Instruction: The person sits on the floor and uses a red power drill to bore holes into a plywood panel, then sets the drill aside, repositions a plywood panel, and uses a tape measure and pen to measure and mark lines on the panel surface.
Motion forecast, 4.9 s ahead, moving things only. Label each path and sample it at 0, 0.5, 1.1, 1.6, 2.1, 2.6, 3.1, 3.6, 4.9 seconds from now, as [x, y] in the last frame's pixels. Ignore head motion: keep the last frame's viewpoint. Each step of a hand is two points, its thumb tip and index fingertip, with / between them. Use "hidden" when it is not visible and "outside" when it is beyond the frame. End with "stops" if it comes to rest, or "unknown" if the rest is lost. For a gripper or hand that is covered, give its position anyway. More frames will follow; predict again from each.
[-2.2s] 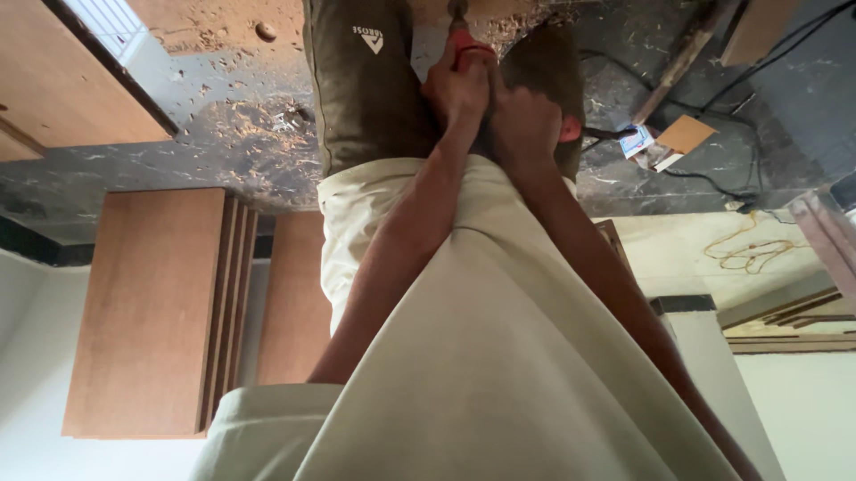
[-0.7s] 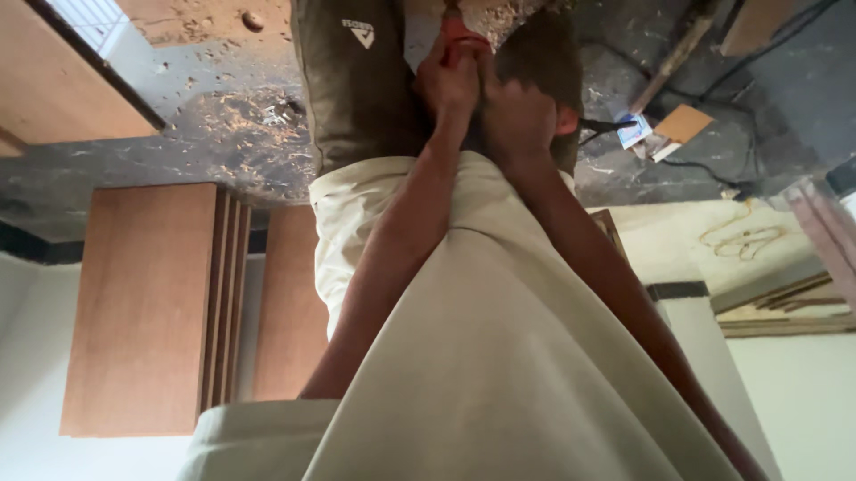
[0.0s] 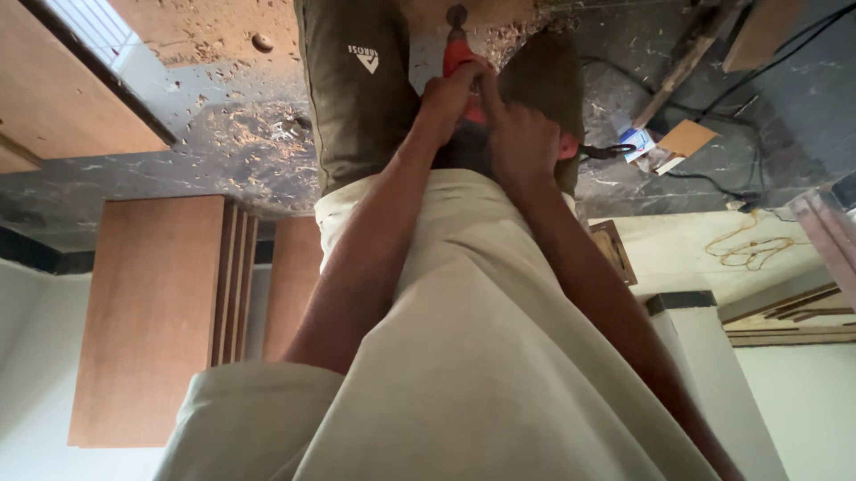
red power drill: [471, 88] [471, 89] [477, 90] [477, 86] [483, 92] [479, 82] [479, 88] [553, 119] [330, 249]
left hand: [481, 60]/[478, 85] [482, 67]/[475, 91] [490, 55]/[493, 70] [490, 54]/[489, 69] [495, 54]/[492, 74] [489, 38]/[498, 60] [495, 53]/[484, 77] [561, 133]/[544, 104] [291, 234]/[302, 222]
right hand: [499, 122]/[490, 71] [501, 123]/[491, 72] [507, 119]/[494, 68] [510, 105]/[493, 57] [511, 116]/[499, 65] [508, 103]/[491, 54] [511, 119]/[499, 67] [534, 208]/[584, 134] unknown

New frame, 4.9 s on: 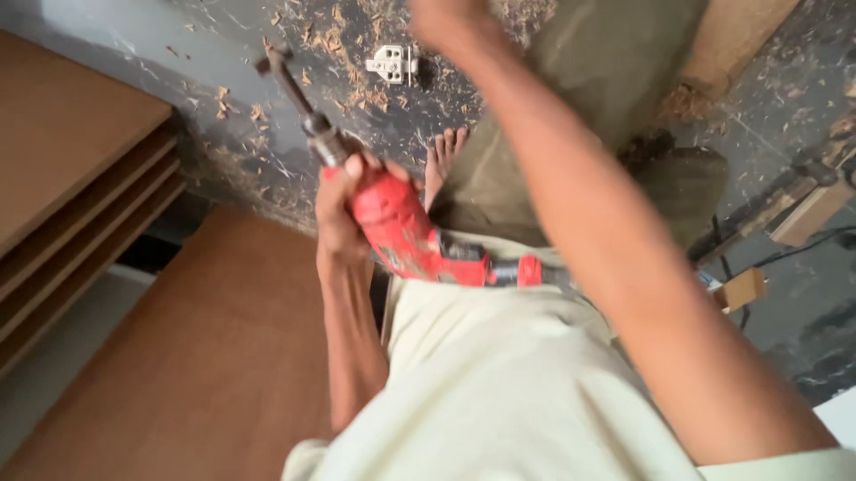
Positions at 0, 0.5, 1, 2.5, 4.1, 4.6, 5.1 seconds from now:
red power drill: [399, 227] [385, 242] [457, 194] [430, 194] [398, 163] [411, 174] [414, 191]
metal cabinet hinge: [393, 63] [367, 7] [790, 32] hidden hidden hidden hidden
left hand: [359, 162]/[374, 162] [344, 211]/[354, 197] [452, 156]/[447, 152] [403, 168]/[403, 173] [409, 125]/[415, 138] [411, 122]/[415, 136] [401, 110]/[401, 135]

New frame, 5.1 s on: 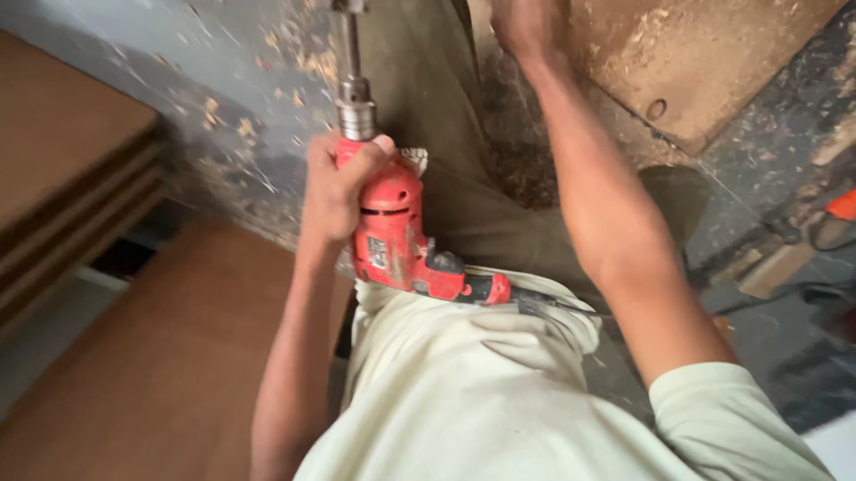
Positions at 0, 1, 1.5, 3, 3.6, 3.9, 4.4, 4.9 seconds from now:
red power drill: [388, 220] [661, 292] [580, 290] [580, 290] [580, 290] hidden hidden hidden
plywood panel with two bored holes: [682, 53] [682, 53] [682, 53] outside outside outside outside outside
left hand: [384, 142]/[383, 164] [648, 210]/[653, 142] outside unknown

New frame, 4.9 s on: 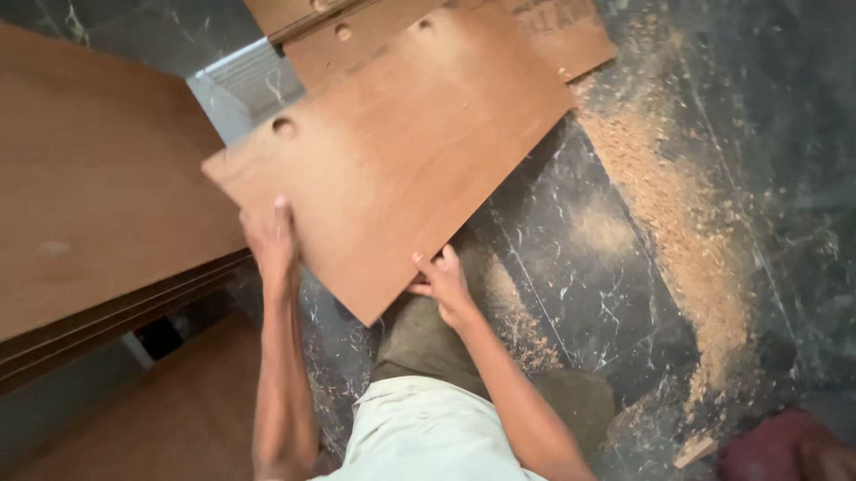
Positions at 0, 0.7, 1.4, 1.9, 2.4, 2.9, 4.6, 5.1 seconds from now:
plywood panel with two bored holes: [401, 154] [440, 91] [447, 96] [451, 78] [463, 81] stops
plywood panel with black printed logo: [167, 421] [167, 421] [167, 421] [167, 421] [167, 421] [167, 421] hidden [265, 350]
left hand: [282, 199]/[264, 192] [377, 185]/[310, 169] [441, 146]/[447, 111] [470, 159]/[450, 113] [555, 378]/[550, 364] [543, 362]/[536, 354] unknown
right hand: [418, 254]/[423, 244] [532, 339]/[553, 325] [543, 393]/[554, 379] [548, 375]/[554, 370] outside outside [529, 329]/[536, 322] [492, 369]/[636, 290]

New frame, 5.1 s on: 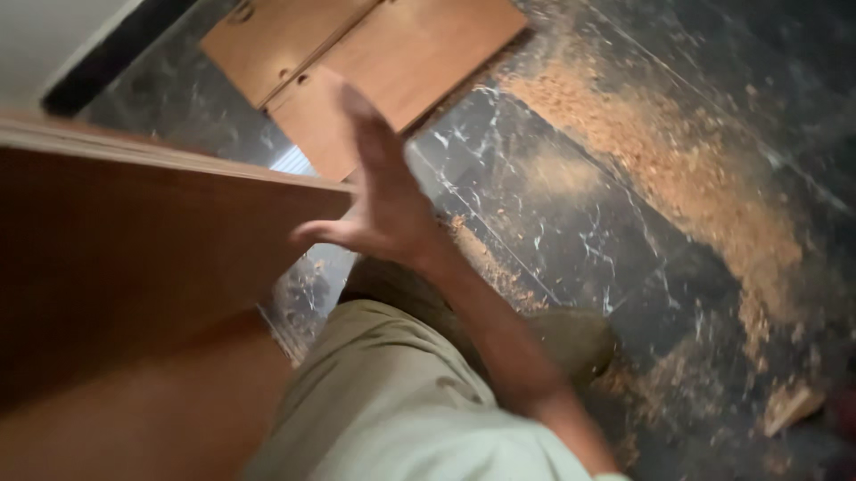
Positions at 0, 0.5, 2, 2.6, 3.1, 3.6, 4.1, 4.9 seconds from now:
plywood panel with black printed logo: [140, 247] [345, 209] [542, 246] [542, 246] [542, 246] [542, 246] [557, 255] [562, 231]
right hand: [311, 238]/[354, 112] [453, 307]/[460, 284] [495, 362]/[493, 352] [428, 409]/[432, 410] [494, 324]/[504, 321] unknown

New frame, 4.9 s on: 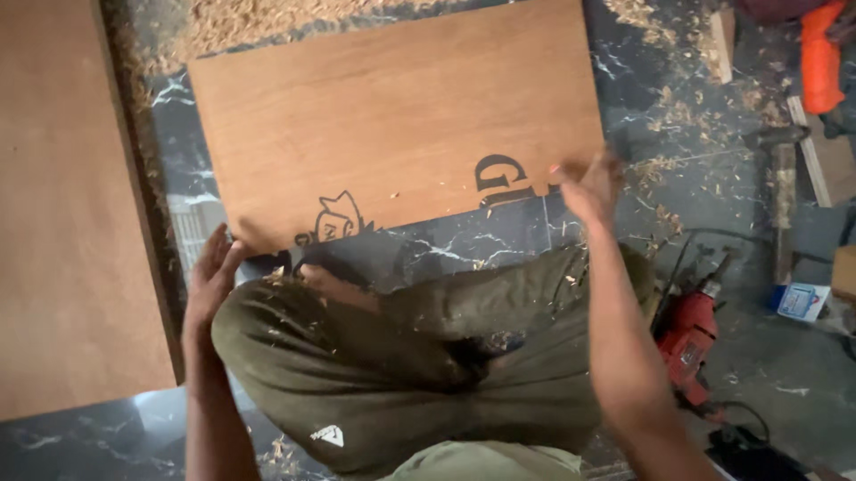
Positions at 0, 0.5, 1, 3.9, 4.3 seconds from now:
plywood panel with black printed logo: [401, 127] [365, 139] [422, 29] [486, 104] [501, 107]
left hand: [239, 245]/[231, 226] [24, 194]/[14, 184] unknown
right hand: [554, 166]/[603, 139] [709, 128]/[752, 97] [743, 19]/[732, 2] [717, 29]/[701, 47] [712, 35]/[687, 56]

